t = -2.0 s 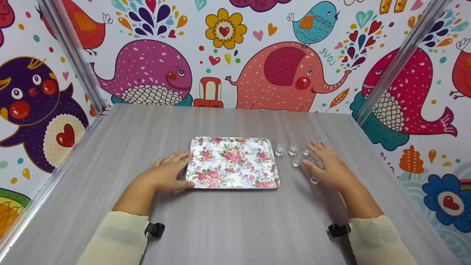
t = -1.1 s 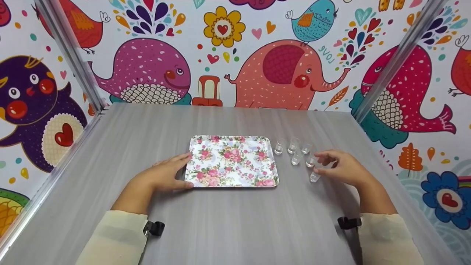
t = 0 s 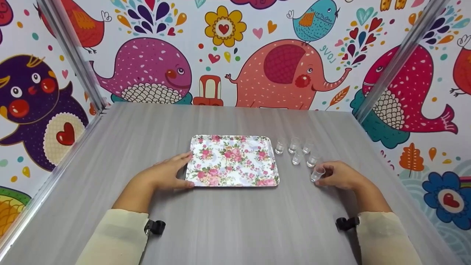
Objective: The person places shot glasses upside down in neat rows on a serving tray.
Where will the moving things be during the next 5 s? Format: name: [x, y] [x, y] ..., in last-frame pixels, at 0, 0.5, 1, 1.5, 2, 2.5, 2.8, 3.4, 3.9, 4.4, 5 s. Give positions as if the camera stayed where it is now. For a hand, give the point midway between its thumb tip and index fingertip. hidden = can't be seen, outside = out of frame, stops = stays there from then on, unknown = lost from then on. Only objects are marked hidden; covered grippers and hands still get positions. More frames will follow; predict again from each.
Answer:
clear shot glass: [317, 173] [317, 171] [303, 158] [277, 148] [246, 139] [227, 137] [220, 136] [207, 146] [209, 150] [206, 160] [203, 165]
right hand: [317, 184] [314, 181] [298, 169] [273, 158] [243, 149] [224, 146] [216, 146] [209, 152] [206, 154] [203, 163] [203, 167]

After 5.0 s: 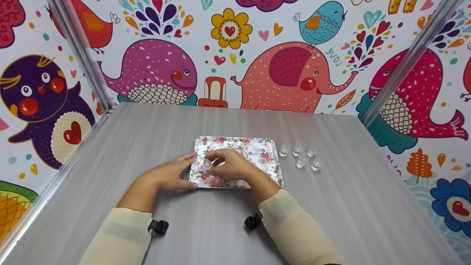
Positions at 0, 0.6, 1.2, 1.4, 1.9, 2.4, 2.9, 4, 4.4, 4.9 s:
right hand: [207, 169] [230, 161] [254, 154] [260, 154] [282, 151] [300, 149] [313, 148] [314, 169] [315, 170] [316, 163]

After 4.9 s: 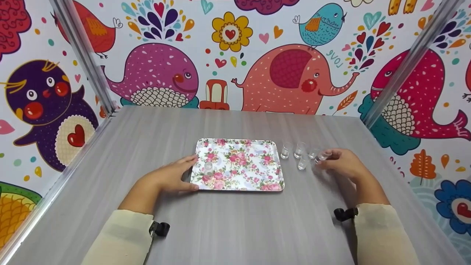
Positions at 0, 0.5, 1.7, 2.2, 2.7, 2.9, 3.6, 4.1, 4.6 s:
clear shot glass: [322, 158] [318, 146] [252, 137] [227, 138] [223, 141] [224, 145] [225, 156] [223, 166] [222, 167]
right hand: [318, 165] [312, 150] [247, 145] [228, 148] [225, 149] [225, 148] [221, 159] [219, 169] [227, 156]

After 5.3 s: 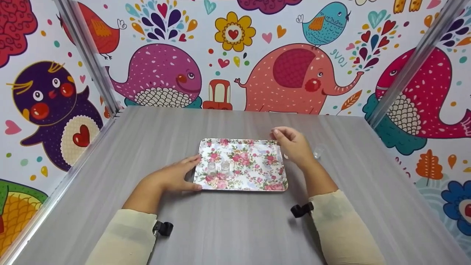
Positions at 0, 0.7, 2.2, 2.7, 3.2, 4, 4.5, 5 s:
clear shot glass: [318, 152] [318, 152] [318, 152] [319, 149] [318, 141] [285, 138] [256, 137] [245, 141]
right hand: [272, 136] [312, 131] [316, 157] [316, 152] [315, 142] [282, 142] [253, 145] [241, 150]

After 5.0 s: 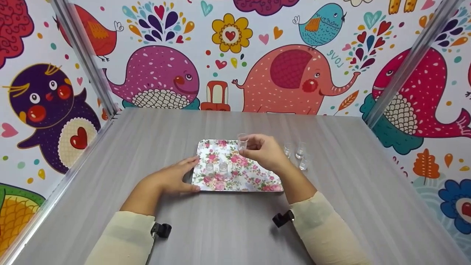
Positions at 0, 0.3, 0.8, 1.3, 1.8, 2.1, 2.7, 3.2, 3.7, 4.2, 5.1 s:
clear shot glass: [243, 142] [238, 141] [238, 141] [235, 148] [238, 160] [237, 167] stops
right hand: [239, 151] [238, 151] [241, 148] [239, 149] [235, 163] [234, 168] [234, 167] [257, 151] [281, 147] [302, 147] [304, 160]

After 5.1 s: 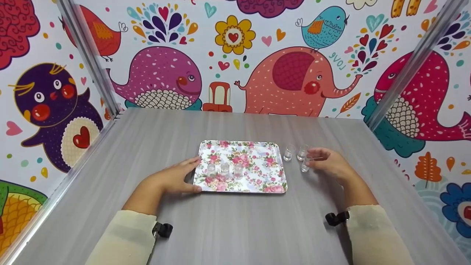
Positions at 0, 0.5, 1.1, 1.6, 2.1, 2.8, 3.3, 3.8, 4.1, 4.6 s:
clear shot glass: [306, 165] [306, 165] [306, 164] [308, 155] [308, 150] [281, 142] [265, 141] [260, 140] [255, 143] [255, 148]
right hand: [305, 161] [303, 170] [303, 171] [304, 161] [303, 154] [276, 148] [260, 150] [257, 149] [256, 150] [254, 153]

